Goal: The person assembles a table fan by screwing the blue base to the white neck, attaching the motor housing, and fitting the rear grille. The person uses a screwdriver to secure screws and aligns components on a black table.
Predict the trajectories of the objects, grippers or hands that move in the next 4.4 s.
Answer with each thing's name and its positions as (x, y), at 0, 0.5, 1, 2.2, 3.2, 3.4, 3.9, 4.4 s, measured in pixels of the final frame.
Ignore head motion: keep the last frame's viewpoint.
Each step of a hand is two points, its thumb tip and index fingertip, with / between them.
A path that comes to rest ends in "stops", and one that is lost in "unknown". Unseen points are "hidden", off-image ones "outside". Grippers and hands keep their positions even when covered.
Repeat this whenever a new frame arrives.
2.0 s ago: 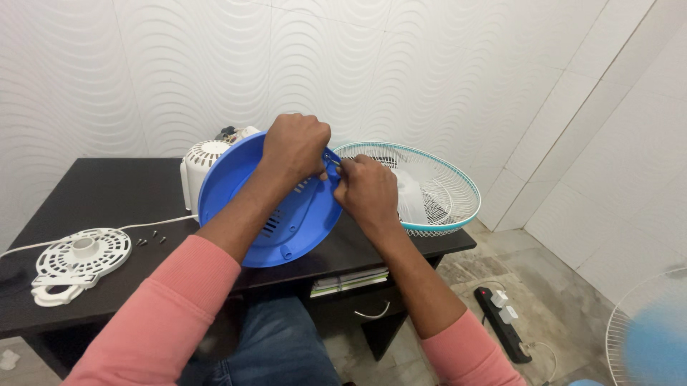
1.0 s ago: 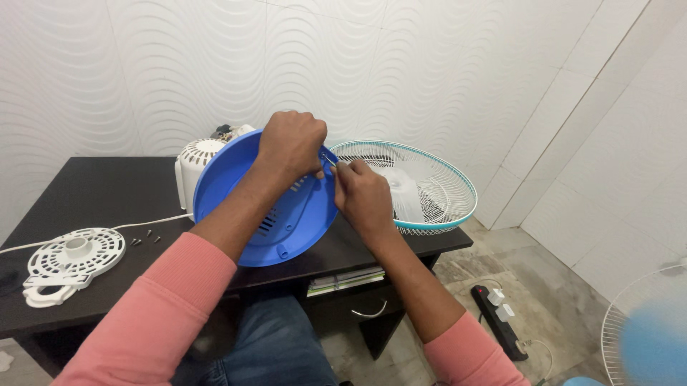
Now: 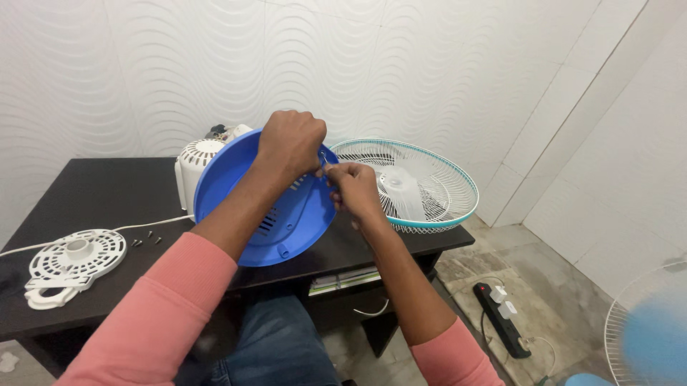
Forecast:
right hand: (327, 167)/(324, 175) (332, 168)/(337, 166) (329, 171)/(334, 171) (334, 172)/(336, 167) (338, 170)/(341, 168) (336, 173)/(338, 166) (331, 168)/(329, 176) (336, 169)/(330, 173)

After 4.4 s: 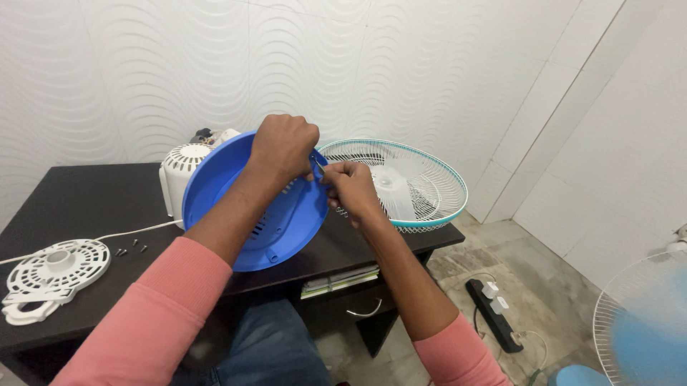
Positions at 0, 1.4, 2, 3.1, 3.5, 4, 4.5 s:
table fan body with blue base, white neck and motor: (255, 202) (258, 204) (257, 203) (273, 201) (287, 195) stops
green-handled screwdriver: (324, 172) (325, 173) (326, 171) (348, 205) (340, 209) (343, 210) (327, 108)
left hand: (307, 177)/(300, 150) (307, 173)/(298, 147) (308, 180)/(296, 149) (298, 151)/(282, 120) (241, 223)/(206, 191) (225, 217)/(225, 212) (214, 197)/(241, 213)
right hand: (325, 173)/(320, 177) (326, 171)/(313, 182) (325, 177)/(327, 180) (341, 192)/(337, 189) (335, 202)/(329, 204) (348, 201)/(340, 212) (305, 120)/(323, 131)

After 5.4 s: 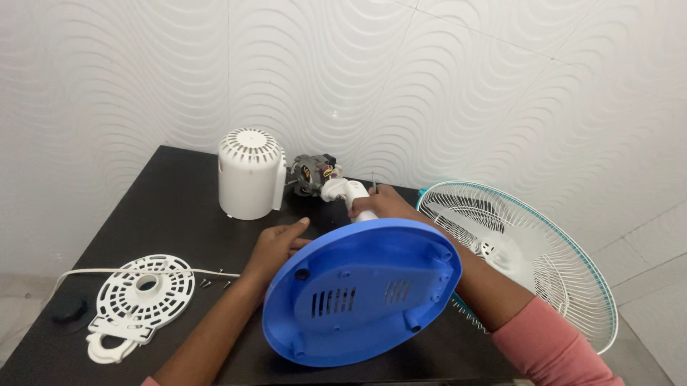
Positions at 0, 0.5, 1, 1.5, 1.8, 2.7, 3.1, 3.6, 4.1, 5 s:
table fan body with blue base, white neck and motor: (360, 273) (375, 244) (377, 220) (351, 197) (347, 197) (345, 201) (349, 199) (353, 197) (359, 195) (343, 193)
green-handled screwdriver: (375, 187) (385, 177) (397, 163) (385, 144) (393, 151) (391, 173) (388, 183) (383, 194) (389, 181) (393, 169)
white cylindrical motor cover: (251, 174) (234, 187) (148, 208) (135, 189) (138, 179) (180, 177) stops
left hand: (304, 220)/(310, 234) (311, 149)/(326, 161) (304, 177)/(292, 166) (147, 219)/(117, 174) (158, 214)/(100, 158) (210, 191)/(123, 118) (323, 181)/(303, 127) (395, 157)/(396, 136) (412, 140)/(400, 133) (377, 117)/(361, 128)
right hand: (355, 226)/(355, 211) (361, 204)/(371, 183) (367, 183)/(385, 163) (347, 160)/(377, 141) (353, 170)/(380, 147) (354, 182)/(378, 167) (352, 188)/(382, 186) (351, 197)/(378, 188) (361, 203)/(369, 171) (350, 194)/(342, 164)

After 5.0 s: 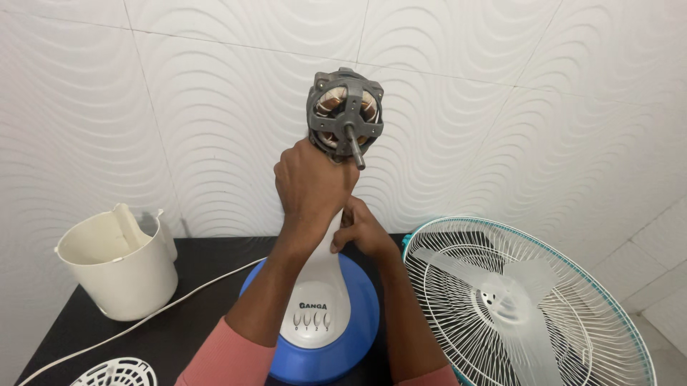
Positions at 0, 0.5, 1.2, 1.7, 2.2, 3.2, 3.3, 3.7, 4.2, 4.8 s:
table fan body with blue base, white neck and motor: (324, 247) (327, 234) (324, 235) (322, 235) (322, 231) (328, 227) (327, 233) (335, 237) (333, 232) (335, 223)
green-handled screwdriver: (381, 209) (381, 201) (379, 197) (381, 191) (374, 191) (416, 156) (414, 166) (386, 171) stops
left hand: (348, 154)/(331, 169) (373, 161)/(344, 176) (361, 159)/(353, 162) (357, 159)/(351, 160) (356, 160)/(351, 163) (347, 173)/(350, 150) (346, 172)/(347, 151) (351, 164)/(351, 154) (343, 169)/(343, 157) (340, 177)/(342, 158)
right hand: (337, 241)/(323, 206) (378, 209)/(363, 189) (366, 205)/(368, 184) (372, 194)/(372, 182) (371, 187)/(369, 189) (418, 155)/(402, 177) (405, 161)/(389, 170) (360, 169)/(370, 177) (358, 169)/(370, 180) (353, 176)/(374, 176)

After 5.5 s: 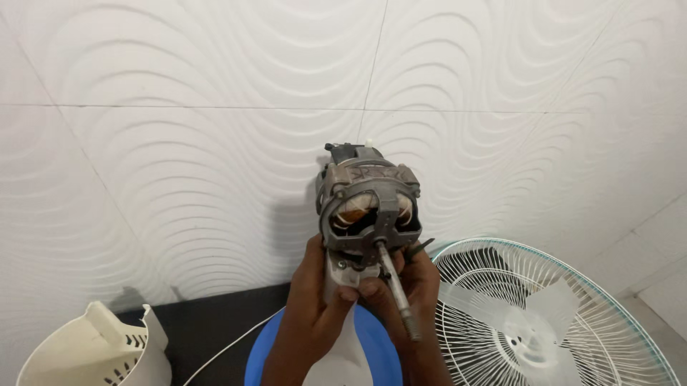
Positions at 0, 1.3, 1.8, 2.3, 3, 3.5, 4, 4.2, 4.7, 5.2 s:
table fan body with blue base, white neck and motor: (346, 306) (332, 357) outside outside hidden outside outside outside outside outside
green-handled screwdriver: (414, 250) (388, 185) (380, 176) (389, 194) (382, 197) (379, 201) (383, 209) (394, 219) (396, 250) (431, 253)
white cylindrical motor cover: (97, 354) (97, 354) (97, 354) (97, 354) (97, 354) (97, 354) (97, 354) (97, 354) (77, 333) (59, 255)
left hand: (358, 274)/(346, 231) (331, 197)/(340, 177) (327, 199)/(329, 175) (335, 207)/(336, 189) (390, 187)/(357, 85) (369, 203)/(361, 85) (351, 228)/(287, 85) (319, 258)/(242, 140) (19, 305)/outside outside
right hand: (365, 280)/(373, 241) (350, 194)/(369, 201) (348, 191)/(355, 199) (354, 200)/(348, 191) (349, 199)/(355, 210) (348, 203)/(353, 212) (345, 213)/(369, 225) (356, 224)/(376, 236) (359, 252)/(374, 258) (391, 251)/(407, 262)

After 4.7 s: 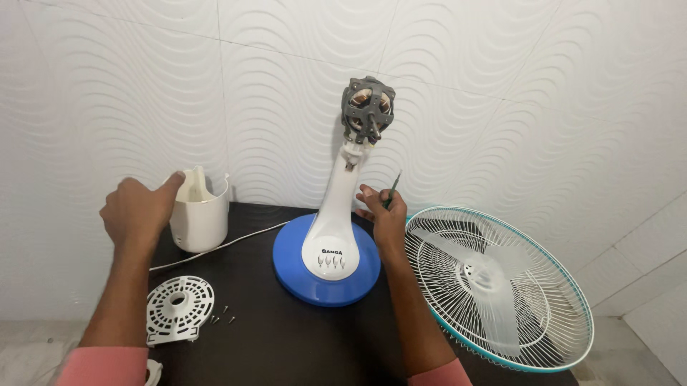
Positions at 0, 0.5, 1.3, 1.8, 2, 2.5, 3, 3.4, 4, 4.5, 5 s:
table fan body with blue base, white neck and motor: (339, 198) (339, 198) (339, 198) (339, 198) (339, 198) (339, 198) (339, 198) (339, 198) (352, 213) stops
green-handled screwdriver: (392, 193) (411, 190) (436, 85) (446, 91) (439, 88) (445, 90) (442, 104) (441, 103) (457, 73) (444, 77) (462, 86)
white cylindrical motor cover: (198, 211) (219, 151) (376, 79) (376, 69) (374, 63) (383, 47) (380, 59) (379, 58) (393, 68) (384, 70) (400, 48)
left hand: (179, 183)/(143, 198) (191, 153)/(184, 135) (375, 54)/(372, 54) (371, 62)/(379, 15) (367, 56)/(378, 19) (372, 71)/(391, 31) (367, 88)/(389, 37) (375, 98)/(352, 26) (373, 127)/(358, 104) (373, 128)/(347, 97) (372, 128)/(348, 101)
right hand: (369, 191)/(378, 198) (387, 186)/(397, 194) (392, 97)/(419, 96) (411, 94)/(432, 96) (406, 94)/(425, 96) (405, 99)/(431, 101) (404, 113)/(428, 111) (408, 108)/(423, 111) (428, 92)/(438, 94) (421, 99)/(430, 97) (435, 85)/(439, 94)

